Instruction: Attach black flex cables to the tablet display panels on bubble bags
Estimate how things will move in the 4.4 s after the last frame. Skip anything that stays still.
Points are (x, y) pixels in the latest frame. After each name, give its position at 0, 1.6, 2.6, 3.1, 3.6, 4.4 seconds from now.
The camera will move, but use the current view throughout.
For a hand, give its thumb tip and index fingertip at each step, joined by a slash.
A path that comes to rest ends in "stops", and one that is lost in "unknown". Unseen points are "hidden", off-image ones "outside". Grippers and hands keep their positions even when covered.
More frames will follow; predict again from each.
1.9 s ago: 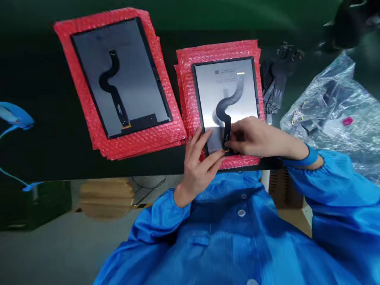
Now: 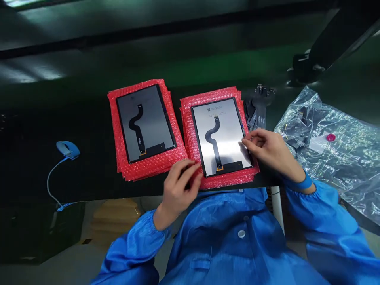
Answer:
tablet display panel: (221, 137) (170, 113) (173, 128) (164, 128) (143, 128) (143, 128)
black flex cable: (210, 138) (159, 109) (163, 125) (155, 125) (134, 124) (134, 124)
red bubble bag: (218, 138) (168, 114) (171, 126) (162, 127) (142, 129) (142, 129)
red bubble bag: hidden (234, 138) (234, 138) (234, 138) (234, 138) (235, 130)
left hand: (202, 175)/(203, 165) (159, 127)/(132, 111) (152, 131)/(149, 123) unknown
right hand: (241, 141)/(242, 143) (255, 136)/(254, 132) unknown

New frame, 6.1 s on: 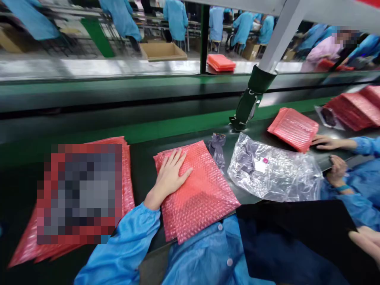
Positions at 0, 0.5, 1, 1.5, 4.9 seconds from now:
tablet display panel: hidden (272, 245) (255, 169) (201, 181) (192, 179)
red bubble bag: (196, 186) (187, 188) (193, 189) (190, 183) (190, 183)
left hand: (189, 169)/(184, 154) (183, 169)/(180, 154) (176, 165)/(174, 154) (174, 157)/(179, 152) (178, 169)/(171, 156)

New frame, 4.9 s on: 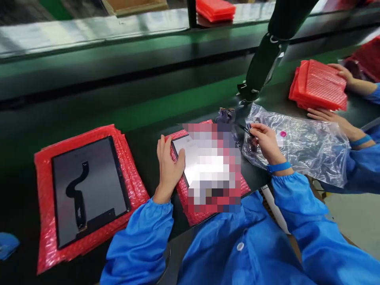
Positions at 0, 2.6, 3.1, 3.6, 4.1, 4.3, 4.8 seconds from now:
black flex cable: (245, 129) (266, 113) (234, 141) (214, 159) (211, 160) stops
left hand: (183, 152)/(173, 138) (209, 188)/(212, 187) (213, 189)/(212, 192) (212, 202)/(212, 201) (212, 204)/(213, 203) (211, 207)/(215, 207) (214, 213)/(219, 202)
right hand: (246, 131)/(246, 128) (240, 131)/(246, 132) (226, 169)/(228, 169) (215, 188)/(218, 190) (214, 189)/(217, 191) (214, 190)/(218, 191) (215, 189)/(221, 191)

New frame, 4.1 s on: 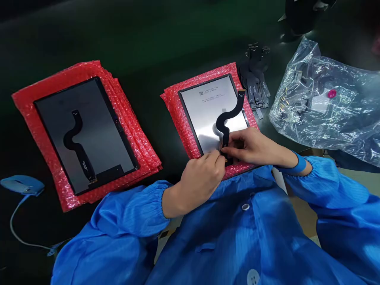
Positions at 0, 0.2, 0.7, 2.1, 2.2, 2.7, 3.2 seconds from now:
black flex cable: (221, 121) (221, 122) (221, 124) (214, 126) (213, 126) (213, 128) (203, 128)
left hand: (218, 165)/(219, 164) (217, 168)/(220, 167) (220, 173)/(225, 164) (224, 171)/(228, 166) (223, 171)/(227, 166) (220, 171)/(226, 163) (211, 171)/(221, 162)
right hand: (222, 152)/(225, 154) (222, 153)/(225, 155) (223, 152)/(229, 155) (230, 156)/(238, 157) (229, 154)/(237, 156) (227, 155)/(235, 157) (220, 156)/(229, 159)

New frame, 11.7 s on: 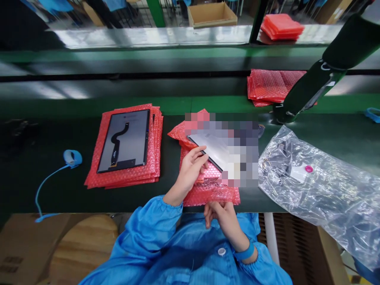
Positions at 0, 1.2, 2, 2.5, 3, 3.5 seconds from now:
tablet display panel: (223, 153) (233, 166) (247, 168) (250, 164) (255, 164) (260, 164)
red bubble bag: (196, 135) (196, 135) (191, 119) (198, 142) (201, 154) (207, 159)
left hand: (210, 155)/(206, 148) (214, 159)/(204, 154) (184, 118)/(174, 116) (180, 130)/(177, 121) (192, 132)/(185, 113) (208, 148)/(209, 134)
right hand: (206, 201)/(204, 215) (252, 189)/(246, 188) (255, 188)/(254, 184) (259, 186)/(256, 178) (265, 188)/(263, 181) (272, 184)/(272, 179)

